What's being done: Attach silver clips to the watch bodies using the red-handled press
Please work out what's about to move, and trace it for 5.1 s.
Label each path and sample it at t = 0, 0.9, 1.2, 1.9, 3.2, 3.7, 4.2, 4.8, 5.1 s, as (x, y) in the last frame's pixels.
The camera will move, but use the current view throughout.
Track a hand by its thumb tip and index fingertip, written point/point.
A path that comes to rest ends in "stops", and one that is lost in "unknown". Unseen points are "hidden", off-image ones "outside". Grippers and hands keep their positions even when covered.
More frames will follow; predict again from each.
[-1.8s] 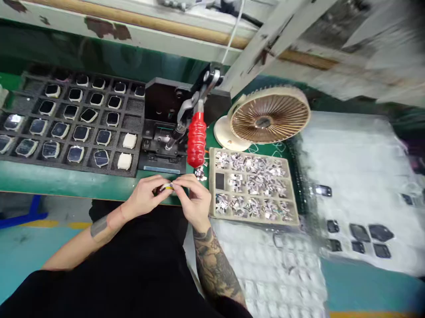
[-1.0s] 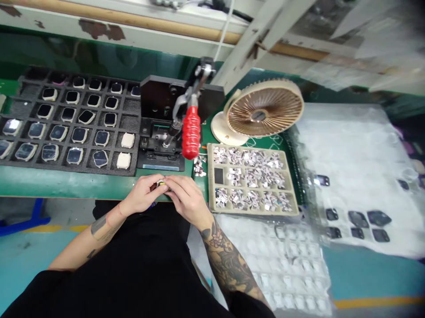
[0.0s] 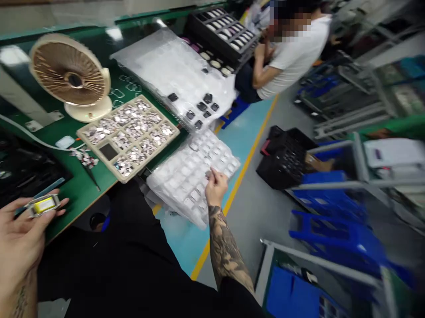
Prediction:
dark tweezers: (89, 173) (89, 173) (89, 173) (89, 173) (89, 173) (89, 173) (86, 176) (81, 181) (78, 183)
cream watch body: (44, 205) (10, 221) (22, 216) outside (15, 184) (15, 179) hidden hidden hidden
cream watch body: hidden hidden hidden outside (33, 179) outside outside stops
cream watch back cover: (211, 175) (9, 219) (21, 215) outside (14, 184) (14, 178) hidden hidden hidden
left hand: (62, 207)/(37, 194) (11, 223)/(22, 207) (30, 222)/(35, 208) (14, 236)/(4, 231) (40, 189)/(39, 176) outside outside outside outside
right hand: (214, 175)/(211, 169) (36, 217)/(21, 203) (37, 210)/(41, 210) unknown

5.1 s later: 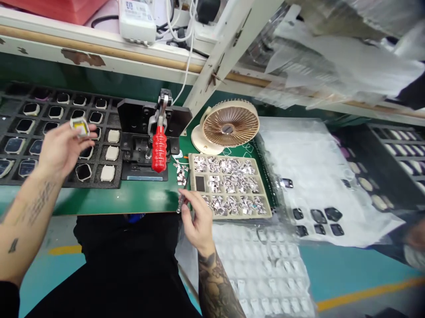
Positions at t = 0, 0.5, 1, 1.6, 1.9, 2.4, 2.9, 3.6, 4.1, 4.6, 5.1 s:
dark tweezers: (179, 200) (181, 194) (166, 192) (170, 189) (201, 196) (305, 201) (183, 189) stops
cream watch body: (80, 127) (145, 184) (145, 187) (142, 185) (141, 182) (145, 187) (147, 187) (149, 187) (154, 196) (153, 195) (145, 190)
left hand: (86, 129)/(91, 125) (149, 184)/(149, 174) (149, 187)/(151, 178) (147, 186)/(147, 176) (144, 181)/(144, 173) (146, 186)/(147, 179) (148, 188)/(149, 183) (149, 189)/(146, 184) (158, 199)/(160, 198) (156, 197)/(153, 201) (149, 193)/(147, 192)
right hand: (183, 203)/(178, 190) (175, 195)/(174, 191) (159, 191)/(157, 188) (167, 189)/(168, 186) (198, 197)/(196, 197) (277, 187)/(277, 182) (192, 192)/(183, 181) (230, 183)/(224, 182) (185, 190)/(185, 185) (155, 200)/(153, 190) (156, 204)/(149, 191)

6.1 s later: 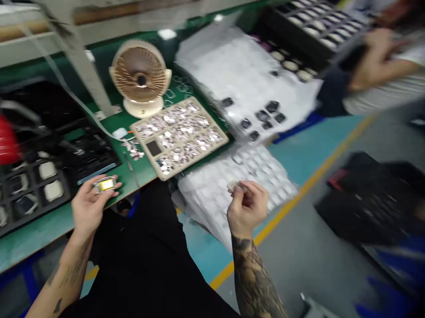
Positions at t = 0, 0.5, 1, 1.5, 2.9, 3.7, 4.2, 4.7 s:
cream watch body: hidden hidden hidden hidden (103, 169) (18, 154) (30, 137) (30, 137)
cream watch body: (106, 185) outside outside outside (46, 165) outside hidden hidden
cream watch body: (8, 130) (8, 130) (8, 130) (8, 130) (8, 130) (8, 130) (4, 128) (0, 126)
cream watch back cover: hidden hidden hidden hidden (103, 169) (18, 154) (30, 137) (30, 137)
cream watch back cover: (233, 187) (7, 206) outside outside hidden outside hidden hidden
left hand: (114, 189)/(105, 178) (97, 197)/(95, 181) (79, 194)/(85, 180) (68, 200)/(74, 185) (88, 164)/(95, 160) (17, 159)/(17, 151) (22, 132)/(28, 128) (16, 116)/(7, 124)
right hand: (236, 188)/(238, 181) (96, 194)/(85, 190) (88, 187)/(86, 186) (38, 166)/(25, 128) (111, 174)/(94, 161) unknown

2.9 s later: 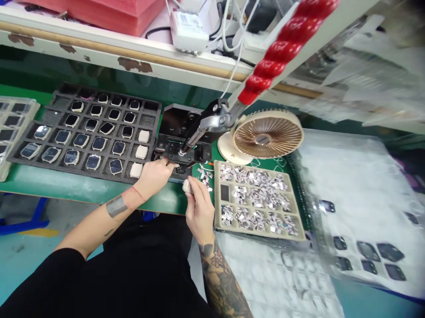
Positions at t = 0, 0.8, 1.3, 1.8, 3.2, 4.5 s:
red press handle: (286, 49) (276, 60) (208, 155) stops
dark tweezers: (197, 191) (197, 191) (197, 191) (197, 191) (194, 201) (194, 199)
cream watch body: (187, 185) (137, 129) (147, 120) stops
cream watch body: (173, 164) (153, 159) hidden hidden hidden hidden
cream watch body: (135, 104) (135, 104) (135, 102) (135, 100) (174, 193) (169, 190)
cream watch back cover: (187, 185) (137, 129) (147, 120) stops
left hand: (169, 167)/(173, 166) (135, 133)/(137, 126) (144, 112)/(145, 110) (146, 98)/(138, 100) (174, 195)/(179, 183) (173, 191)/(175, 186)
right hand: (191, 195)/(189, 177) (280, 47)/outside (217, 176)/(235, 166) (199, 200)/(193, 191) (186, 198)/(184, 192) (186, 197)/(182, 192)

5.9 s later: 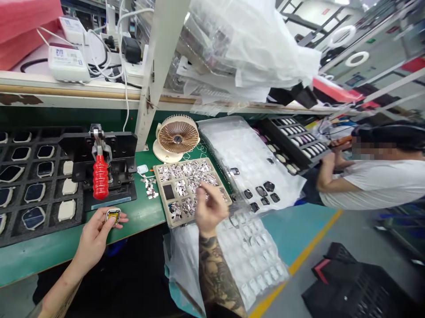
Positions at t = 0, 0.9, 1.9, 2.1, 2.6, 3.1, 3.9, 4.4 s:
dark tweezers: (211, 193) (141, 199) stops
cream watch body: (113, 215) (114, 213) (111, 218) (111, 217) (105, 213) (108, 214) (112, 216) (92, 211)
cream watch back cover: hidden hidden hidden hidden hidden hidden (186, 230) (86, 228)
left hand: (116, 214)/(119, 211) (115, 214)/(115, 208) (122, 217)/(126, 213) (119, 215)/(124, 212) (117, 217)/(110, 204) unknown
right hand: (199, 188)/(199, 181) (183, 185)/(179, 184) (123, 215)/(116, 214) (120, 224)/(114, 215) (135, 252)/(132, 242) (220, 283)/(220, 274) (191, 239)/(190, 228) (106, 230)/(94, 224)

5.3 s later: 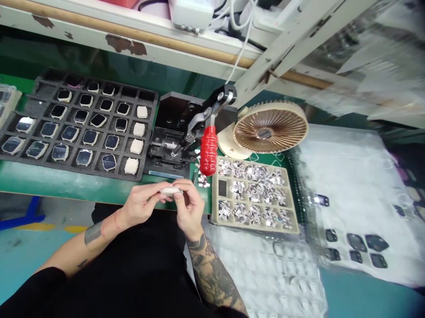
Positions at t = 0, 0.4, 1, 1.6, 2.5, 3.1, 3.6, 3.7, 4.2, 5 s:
red press handle: (209, 151) (205, 150) (302, 33) (302, 33) (305, 47) (209, 152) stops
dark tweezers: (195, 177) (195, 177) (195, 177) (195, 177) (195, 177) (195, 177) (200, 180) (201, 181) (214, 199) (193, 187)
cream watch body: hidden hidden (170, 160) (179, 179) (128, 124) (143, 99) stops
cream watch body: (171, 191) (157, 187) (145, 185) (166, 166) (162, 159) hidden hidden hidden hidden hidden
cream watch body: (123, 108) (123, 108) (123, 108) (123, 108) (123, 108) (124, 107) (124, 106) (123, 105) (164, 180) (166, 183)
cream watch back cover: hidden hidden (170, 160) (179, 179) (128, 124) (143, 99) stops
cream watch back cover: (171, 190) (157, 186) (145, 185) (166, 166) (162, 158) hidden hidden hidden hidden hidden
left hand: (163, 196)/(172, 187) (158, 192)/(159, 175) (145, 190)/(147, 178) (158, 173)/(164, 162) (128, 124)/(130, 119) (143, 96)/(144, 87) (133, 114)/(126, 112) (126, 110)/(119, 108) (167, 183)/(166, 172) (167, 186)/(169, 174)
right hand: (175, 192)/(171, 190) (195, 173)/(202, 136) (180, 178)/(174, 166) (182, 184)/(178, 168) (178, 159)/(187, 141) (209, 178)/(239, 168) (194, 191)/(189, 180) (201, 197)/(194, 188) (202, 195)/(199, 188) (184, 183)/(180, 180)

